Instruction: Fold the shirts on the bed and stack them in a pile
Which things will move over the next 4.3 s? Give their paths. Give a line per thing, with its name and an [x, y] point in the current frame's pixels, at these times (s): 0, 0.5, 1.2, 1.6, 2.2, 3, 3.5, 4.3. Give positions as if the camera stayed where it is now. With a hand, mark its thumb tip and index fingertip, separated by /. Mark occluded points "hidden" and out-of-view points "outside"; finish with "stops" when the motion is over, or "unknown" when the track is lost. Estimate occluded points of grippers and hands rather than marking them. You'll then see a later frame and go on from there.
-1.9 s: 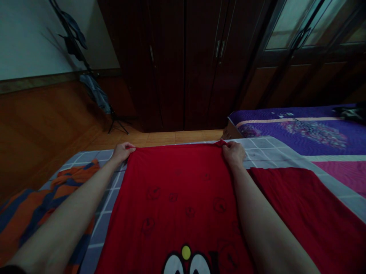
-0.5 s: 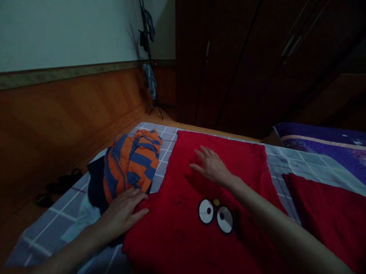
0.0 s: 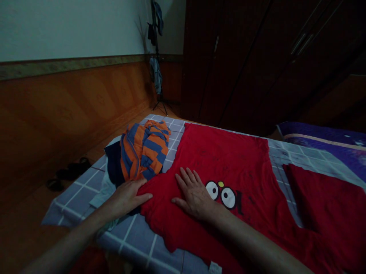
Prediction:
left hand: [152, 194]/[148, 193] [153, 183]/[150, 177] [169, 230]/[181, 213] [156, 223]/[168, 222] [160, 228]/[169, 225] [189, 214]/[197, 186] [228, 247]/[246, 232] [236, 228]/[252, 219]
right hand: [170, 202]/[175, 176] [158, 255]/[158, 212] [187, 210]/[180, 204] [178, 173]/[182, 176] [168, 187]/[170, 170] outside outside outside/[274, 258]

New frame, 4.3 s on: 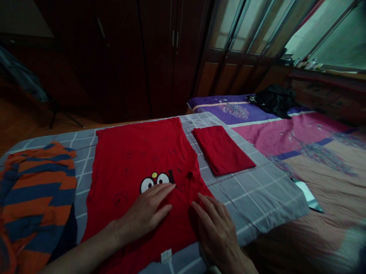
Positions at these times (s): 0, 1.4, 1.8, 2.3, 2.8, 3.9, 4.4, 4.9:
red T-shirt with cartoon eyes: [152, 175] [149, 173] [149, 174] [150, 177] [151, 180] [149, 187] [151, 181] [152, 177]
left hand: [168, 205]/[177, 187] [204, 163]/[205, 155] [201, 180]/[207, 169] [200, 193]/[203, 173] outside/[108, 268] outside unknown
right hand: [204, 219]/[193, 203] [220, 219]/[214, 210] [212, 222]/[206, 211] [212, 227]/[207, 213] [229, 229]/[211, 216] [241, 217]/[230, 216] unknown

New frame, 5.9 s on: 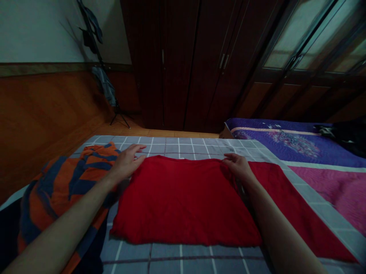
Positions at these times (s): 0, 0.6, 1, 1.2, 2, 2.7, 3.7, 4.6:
red T-shirt with cartoon eyes: [184, 199] [181, 198] [179, 198] [182, 202] [185, 200] [184, 199] [177, 198] [180, 196]
left hand: [146, 157]/[148, 149] [137, 200]/[141, 181] [125, 197]/[123, 191] [122, 192]/[119, 196] [133, 188]/[141, 181] [153, 195]/[157, 178] [160, 219]/[167, 194] [159, 219]/[165, 193]
right hand: [221, 161]/[221, 156] [212, 184]/[217, 170] [192, 191]/[195, 174] outside/[115, 233] outside/[100, 265] outside/[111, 272] [174, 196]/[178, 175] [241, 214]/[244, 209]

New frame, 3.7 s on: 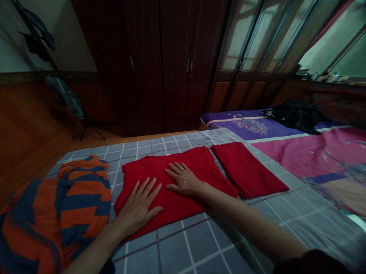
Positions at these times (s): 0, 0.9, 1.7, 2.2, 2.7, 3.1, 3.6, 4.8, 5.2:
red T-shirt with cartoon eyes: [172, 186] [174, 185] [176, 184] [144, 190] [146, 190] [148, 190] [145, 192] [147, 190] [149, 188]
left hand: [160, 208]/[162, 186] [160, 206]/[161, 185] [129, 176]/[130, 167] [114, 169]/[120, 170] [124, 179]/[122, 166] [125, 183]/[124, 168] [139, 188]/[138, 173] [154, 220]/[153, 182] [155, 219]/[154, 182]
right hand: [169, 184]/[168, 167] [222, 182]/[224, 179] [214, 179]/[213, 177] [137, 187]/[135, 172] [116, 234]/[110, 209] [114, 241]/[108, 231] [163, 259]/[154, 223] [171, 200]/[167, 182] [169, 198]/[166, 181]

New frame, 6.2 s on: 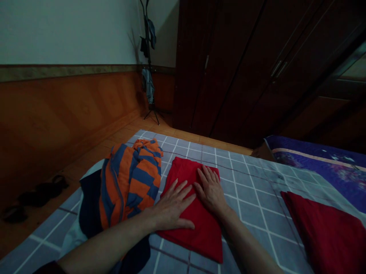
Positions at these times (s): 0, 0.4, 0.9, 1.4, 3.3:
red T-shirt with cartoon eyes: [192, 205] [189, 212] [194, 210] [207, 213] outside
left hand: [195, 230]/[198, 194] [189, 207]/[184, 176] [181, 185]/[174, 168] [179, 184]/[170, 187] outside/[320, 234]
right hand: [196, 183]/[198, 170] [195, 186]/[197, 172] [211, 189]/[215, 175] [213, 234]/[209, 237] outside

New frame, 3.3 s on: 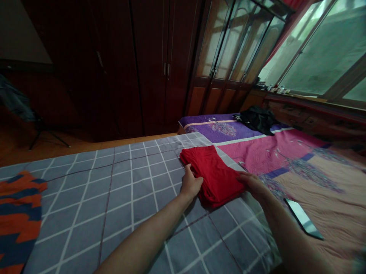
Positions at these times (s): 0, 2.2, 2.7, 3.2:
red T-shirt with cartoon eyes: [214, 174] [117, 171] stops
orange and blue striped T-shirt: [18, 217] outside [23, 256] [62, 259]
left hand: [202, 178]/[192, 165] outside outside outside
right hand: [236, 177]/[230, 174] [119, 209]/[124, 192] [120, 179]/[123, 182] [150, 204]/[152, 201]

